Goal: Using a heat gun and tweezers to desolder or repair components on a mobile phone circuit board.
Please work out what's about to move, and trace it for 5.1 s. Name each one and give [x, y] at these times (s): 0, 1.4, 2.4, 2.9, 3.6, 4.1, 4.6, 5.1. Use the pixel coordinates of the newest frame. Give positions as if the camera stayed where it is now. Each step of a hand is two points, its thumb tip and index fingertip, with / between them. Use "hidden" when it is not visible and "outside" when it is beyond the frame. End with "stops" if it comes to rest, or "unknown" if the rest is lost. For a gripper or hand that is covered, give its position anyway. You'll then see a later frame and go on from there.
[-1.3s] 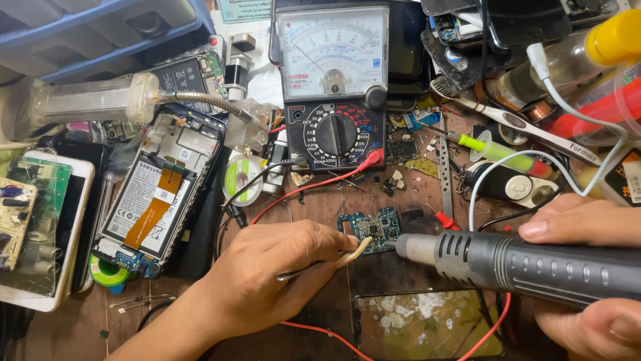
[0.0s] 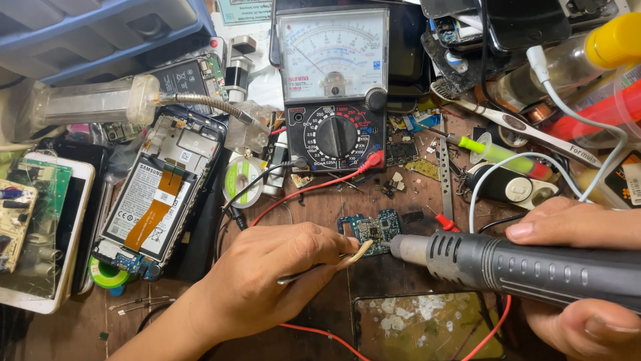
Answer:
grey hot air gun: [516, 267] hidden hidden hidden [531, 268] stops
metal tweezers with yellowish tips: [327, 266] [326, 264] [304, 242] [303, 234] [312, 245] [313, 246] stops
left hand: [337, 263]/[341, 259] [336, 261]/[340, 256] [330, 245]/[317, 235] [314, 237]/[309, 227] [326, 250]/[310, 238] [325, 249]/[312, 236] [325, 250]/[319, 232] [326, 254]/[317, 235]

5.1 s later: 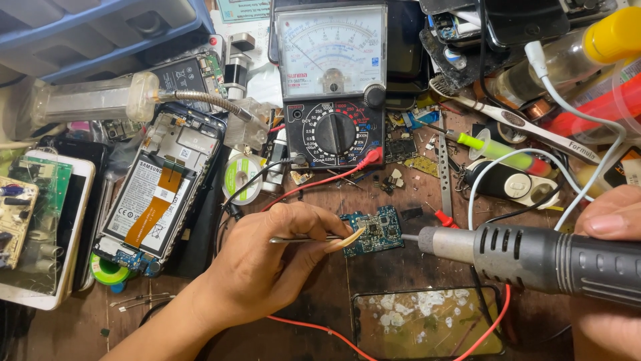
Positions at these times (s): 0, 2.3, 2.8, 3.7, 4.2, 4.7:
grey hot air gun: [533, 259] hidden hidden [551, 261] [536, 265] [532, 263]
metal tweezers with yellowish tips: [319, 240] [325, 247] [324, 247] [303, 254] [313, 262] [320, 267]
left hand: [328, 245]/[320, 226] [337, 251]/[327, 232] [336, 252]/[326, 236] [324, 256]/[309, 247] [330, 263]/[327, 255] [334, 266]/[329, 263]

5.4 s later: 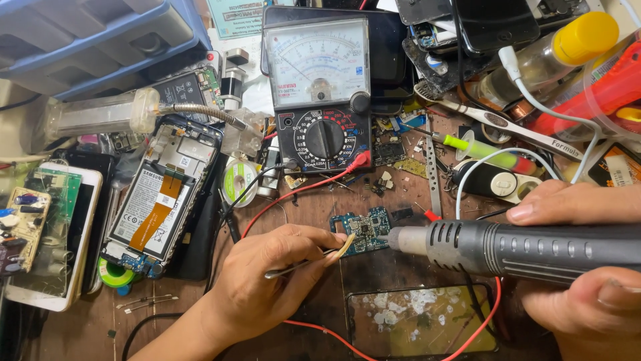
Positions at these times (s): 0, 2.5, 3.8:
right hand: [617, 304]/[601, 283] [554, 254]/[565, 212] [616, 281]/[569, 228]

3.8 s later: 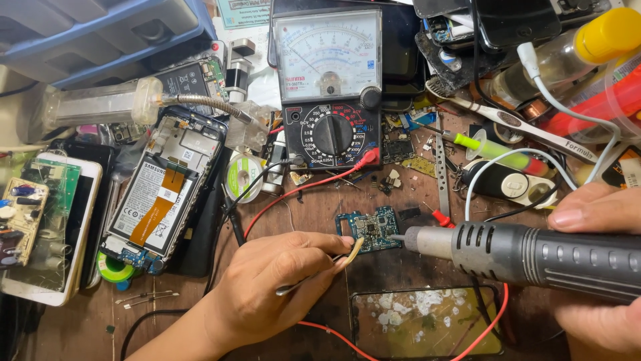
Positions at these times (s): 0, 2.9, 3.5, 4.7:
grey hot air gun: [521, 255] [511, 225] [513, 223] [519, 225]
metal tweezers with yellowish tips: [322, 271] [307, 242] stops
left hand: [340, 269]/[329, 265] [315, 246]/[307, 230] [319, 247]/[309, 235] [321, 248]/[319, 234]
right hand: [632, 290]/[581, 233] [616, 202]/[589, 175] outside/[577, 150] outside/[542, 195]

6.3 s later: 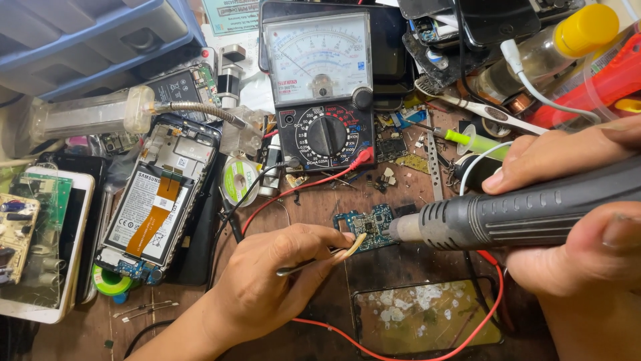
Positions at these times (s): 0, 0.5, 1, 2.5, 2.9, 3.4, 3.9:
right hand: [617, 219]/[512, 204] [624, 219]/[509, 196] [625, 218]/[506, 197] [639, 231]/[515, 207] [635, 225]/[515, 198] stops

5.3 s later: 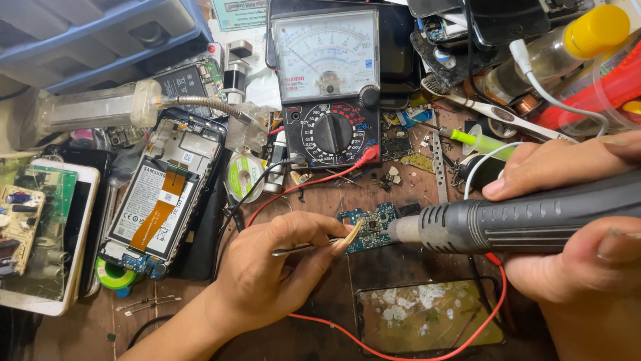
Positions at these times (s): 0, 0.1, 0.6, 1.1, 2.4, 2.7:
right hand: [620, 241]/[567, 178] [615, 240]/[575, 170] [605, 226]/[556, 153] [606, 224]/[560, 149] [614, 226]/[574, 142] [612, 224]/[538, 164]

